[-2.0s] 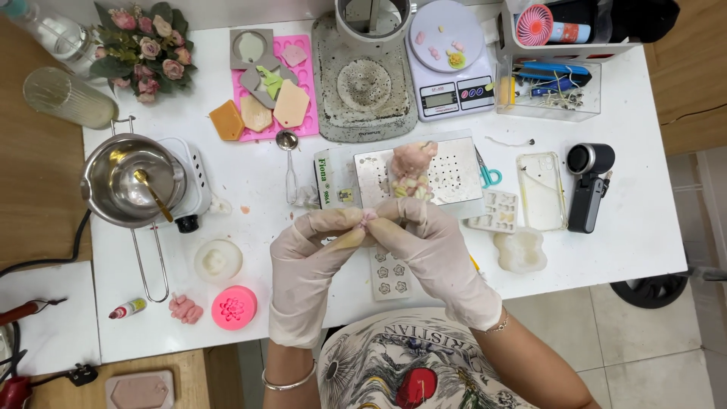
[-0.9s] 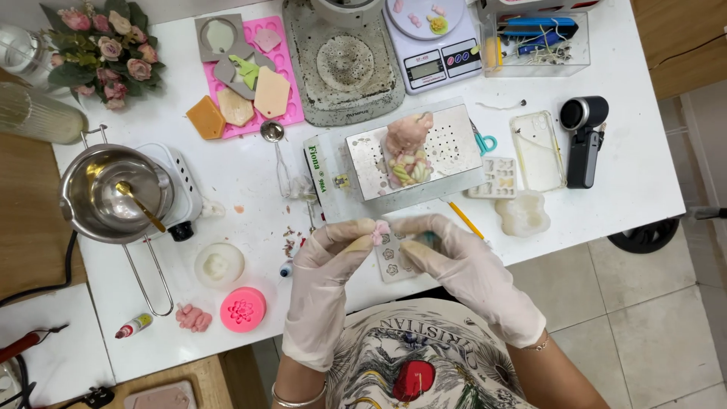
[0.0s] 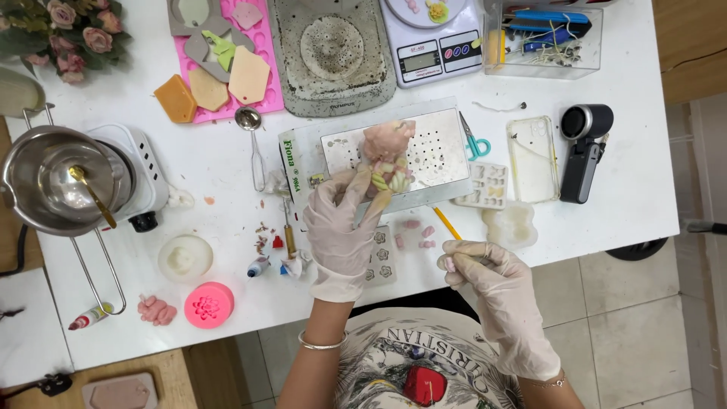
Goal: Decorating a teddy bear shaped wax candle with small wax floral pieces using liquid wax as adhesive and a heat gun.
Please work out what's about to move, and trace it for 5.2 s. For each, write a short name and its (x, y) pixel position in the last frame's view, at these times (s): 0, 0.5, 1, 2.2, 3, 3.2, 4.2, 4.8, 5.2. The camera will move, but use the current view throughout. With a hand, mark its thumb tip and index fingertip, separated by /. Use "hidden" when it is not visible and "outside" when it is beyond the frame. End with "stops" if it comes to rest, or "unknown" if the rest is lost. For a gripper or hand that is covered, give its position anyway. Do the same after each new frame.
pink wax bow: (449, 264) (451, 249) hidden hidden hidden hidden hidden hidden hidden
steel melting pot with wire handle: (62, 182) (62, 182) (62, 182) (35, 169) (56, 171) (48, 170) (71, 182) stops
long gold spoon: (93, 197) (93, 197) (93, 197) (26, 157) (291, 191) (381, 205) (480, 189) (463, 163) (441, 149)
left hand: (386, 199)/(369, 172) (390, 204)/(365, 168) (365, 288)/(364, 261) (123, 256)/(122, 275) (148, 270)/(140, 284) (136, 259)/(133, 276) (218, 269)/(180, 256) (398, 184)/(359, 162) (385, 174)/(356, 169)
right hand: (458, 258)/(453, 251) (462, 248)/(457, 239) (380, 299)/(377, 281) (42, 163)/(45, 156) (337, 206)/(315, 202) (438, 235)/(412, 224) (539, 197)/(513, 196) (527, 161)/(495, 171) (496, 141)/(470, 151)

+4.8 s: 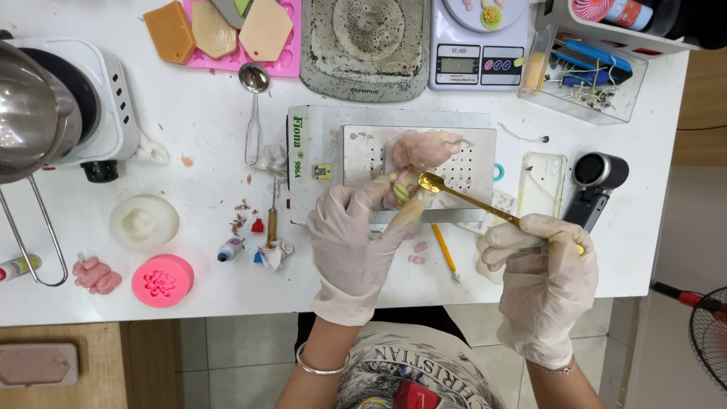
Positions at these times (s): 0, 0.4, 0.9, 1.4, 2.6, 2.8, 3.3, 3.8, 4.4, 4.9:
long gold spoon: (494, 211) (466, 189) (460, 184) (454, 184) (467, 204) (469, 203) (487, 198) (519, 205) (499, 224) (485, 211)
left hand: (420, 216)/(384, 181) (409, 203)/(380, 190) (406, 209)/(381, 191) (401, 213)/(385, 187) (397, 198)/(383, 185) (398, 199)/(384, 185) (417, 203)/(387, 186) (399, 206)/(391, 187) stops
right hand: (571, 235)/(530, 233) (544, 205)/(509, 204) (546, 202)/(511, 199) (541, 218)/(510, 207) (543, 243)/(509, 223) (542, 251)/(503, 225) (561, 238)/(531, 223) (594, 210)/(560, 213) (550, 164)/(538, 207) (573, 191)/(533, 218)

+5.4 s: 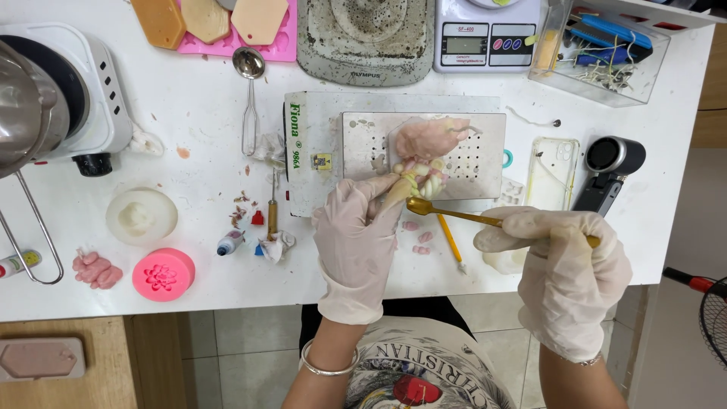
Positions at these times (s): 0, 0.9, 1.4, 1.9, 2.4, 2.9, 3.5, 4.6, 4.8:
long gold spoon: (498, 223) (485, 228) (534, 237) (541, 239) (542, 258) (370, 281) (365, 221) (374, 204) (381, 200)
black handheld heat gun: (607, 175) (607, 175) (607, 175) (607, 175) (607, 175) (607, 175) (656, 207) (495, 198) (485, 198)
left hand: (407, 201)/(396, 182) (406, 199)/(395, 182) (404, 202)/(393, 185) (404, 203)/(393, 184) (383, 229)/(377, 208) (418, 297)/(432, 286) (398, 228)/(401, 201) (397, 224)/(403, 192) (396, 222)/(394, 203)
right hand: (575, 227)/(533, 234) (539, 246)/(521, 239) (654, 241)/(596, 258) (668, 241)/(605, 259) (620, 280)/(589, 286) (582, 283)/(584, 267) (625, 211)/(638, 216) (530, 211)/(540, 159) (526, 211)/(533, 163)

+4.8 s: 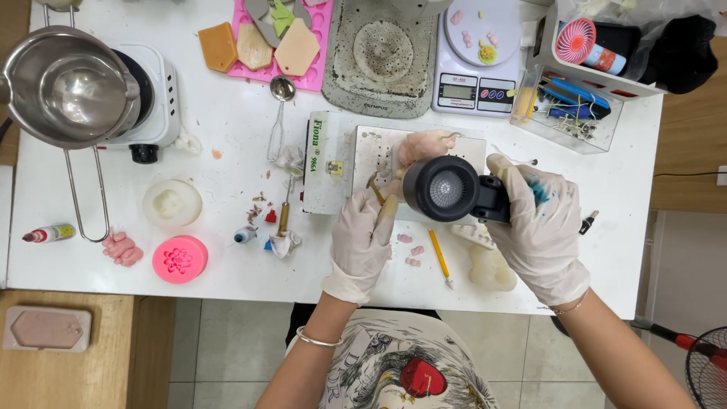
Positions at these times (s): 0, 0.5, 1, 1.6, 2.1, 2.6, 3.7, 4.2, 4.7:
long gold spoon: (378, 195) (380, 186) (388, 178) (351, 172) (333, 152) (369, 149) stops
black handheld heat gun: (462, 192) (489, 189) (471, 191) (480, 191) (485, 192) (486, 198) (476, 199) stops
left hand: (390, 215)/(388, 199) (390, 204)/(389, 185) (390, 203)/(383, 193) (372, 201)/(378, 181) (359, 184)/(368, 173) (369, 188)/(362, 192) stops
right hand: (496, 209)/(497, 160) (490, 208)/(515, 170) (480, 207)/(499, 170) (477, 209)/(501, 175) (481, 209)/(506, 174) (478, 211)/(509, 181) (472, 217)/(502, 184) stops

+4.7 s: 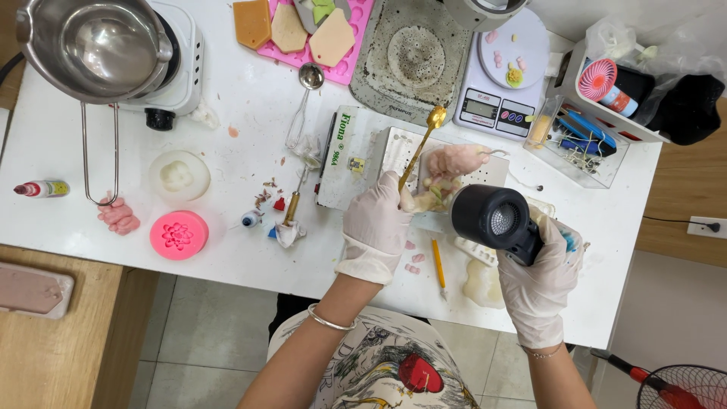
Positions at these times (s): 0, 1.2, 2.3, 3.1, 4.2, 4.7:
long gold spoon: (416, 156) (405, 146) (350, 179) (284, 187) (234, 168) (294, 176)
black handheld heat gun: (501, 223) (506, 238) (489, 247) (474, 263) (479, 238) (501, 248)
left hand: (408, 194)/(397, 194) (409, 182)/(390, 186) (371, 214)/(352, 228) (307, 229)/(288, 240) (253, 207)/(220, 220) (332, 219)/(300, 223)
right hand: (498, 240)/(540, 216) (502, 244)/(533, 227) (488, 254)/(532, 239) (485, 263)/(522, 252) (500, 259)/(520, 237) (506, 266)/(532, 252)

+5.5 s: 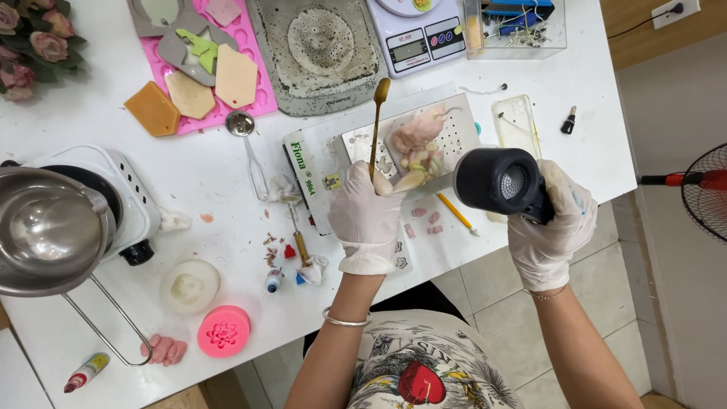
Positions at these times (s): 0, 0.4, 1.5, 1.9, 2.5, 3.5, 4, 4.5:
long gold spoon: (375, 136) (356, 155) (319, 255) (314, 250) (340, 267) (425, 326) (438, 329) (439, 298)
black handheld heat gun: (511, 186) (499, 183) (468, 180) (483, 178) (605, 185) (589, 159) (590, 163) (580, 157)
left hand: (417, 181)/(377, 188) (408, 192)/(367, 210) (338, 284)/(358, 257) (330, 274)/(349, 252) (363, 287)/(371, 265) (416, 325)/(456, 352) (412, 317)/(452, 327) (420, 336)/(447, 315)
right hand: (517, 187)/(530, 170) (509, 189)/(531, 165) (488, 200)/(503, 159) (491, 205)/(514, 162) (590, 205)/(598, 190) (583, 175)/(581, 173) (579, 180)/(583, 176) (567, 172)/(578, 170)

